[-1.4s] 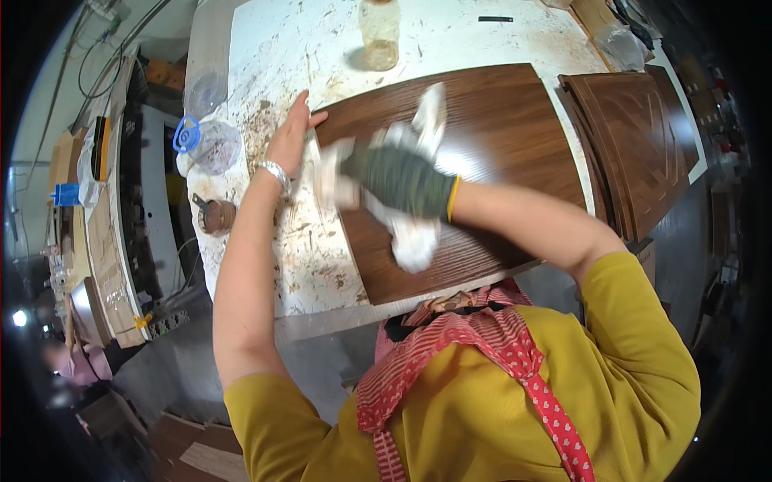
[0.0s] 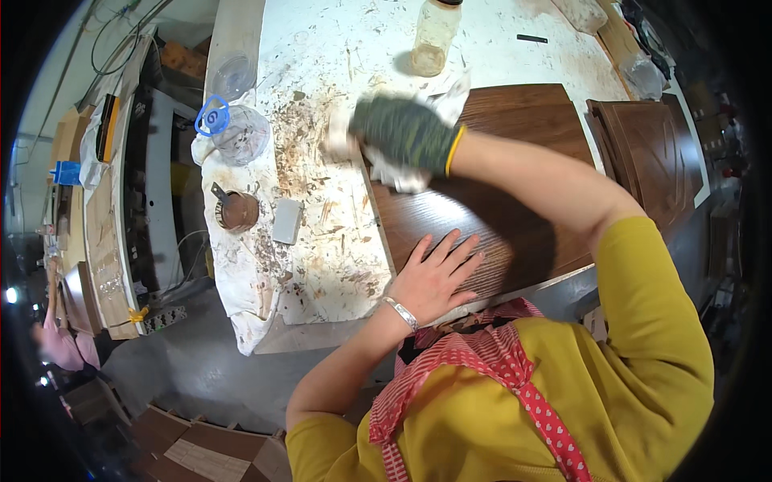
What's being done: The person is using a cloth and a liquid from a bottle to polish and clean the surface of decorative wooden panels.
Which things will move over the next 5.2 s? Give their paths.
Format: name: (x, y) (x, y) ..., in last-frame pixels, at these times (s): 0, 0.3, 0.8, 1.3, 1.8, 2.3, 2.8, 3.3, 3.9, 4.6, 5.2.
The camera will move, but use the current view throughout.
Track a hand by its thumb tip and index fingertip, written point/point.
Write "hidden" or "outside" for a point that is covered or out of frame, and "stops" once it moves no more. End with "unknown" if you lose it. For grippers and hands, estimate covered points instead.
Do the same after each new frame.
stained white cloth: (388, 145) (375, 138) (426, 136) (557, 127) (532, 202) (531, 201) (529, 196) (410, 188) (475, 221) (563, 110) (532, 257)
right hand: (368, 148)/(357, 134) (351, 141)/(348, 121) (388, 154)/(390, 148) (536, 115)/(544, 105) (530, 207)/(527, 188) (529, 207)/(529, 189) (521, 197)/(515, 174) (393, 190)/(376, 180) (467, 218)/(458, 205) (550, 110)/(553, 97) (530, 270)/(534, 255)

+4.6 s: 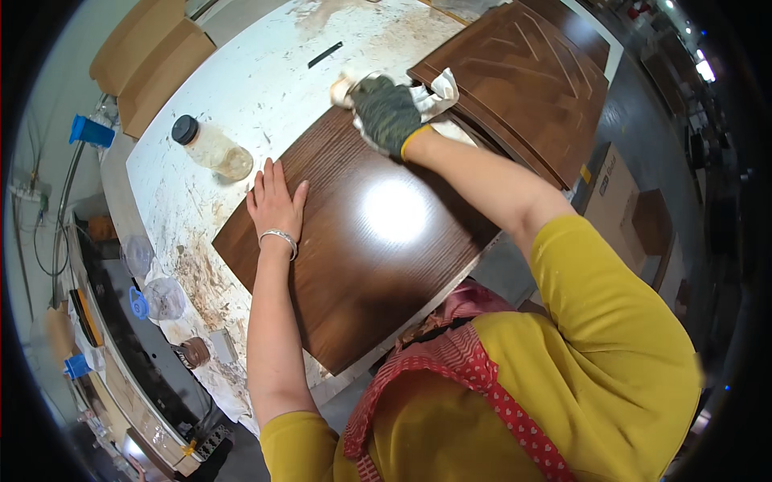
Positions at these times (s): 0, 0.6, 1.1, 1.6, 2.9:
stained white cloth: (376, 106) (406, 279) (399, 269) (343, 300) (431, 227)
left hand: (303, 180)/(273, 159) (305, 157)/(275, 141) (298, 154)/(272, 139) (305, 152)/(278, 143) (300, 332)/(278, 318)
right hand: (363, 118)/(359, 102) (413, 290)/(407, 277) (397, 288)/(388, 261) (341, 327)/(340, 318) (429, 238)/(415, 232)

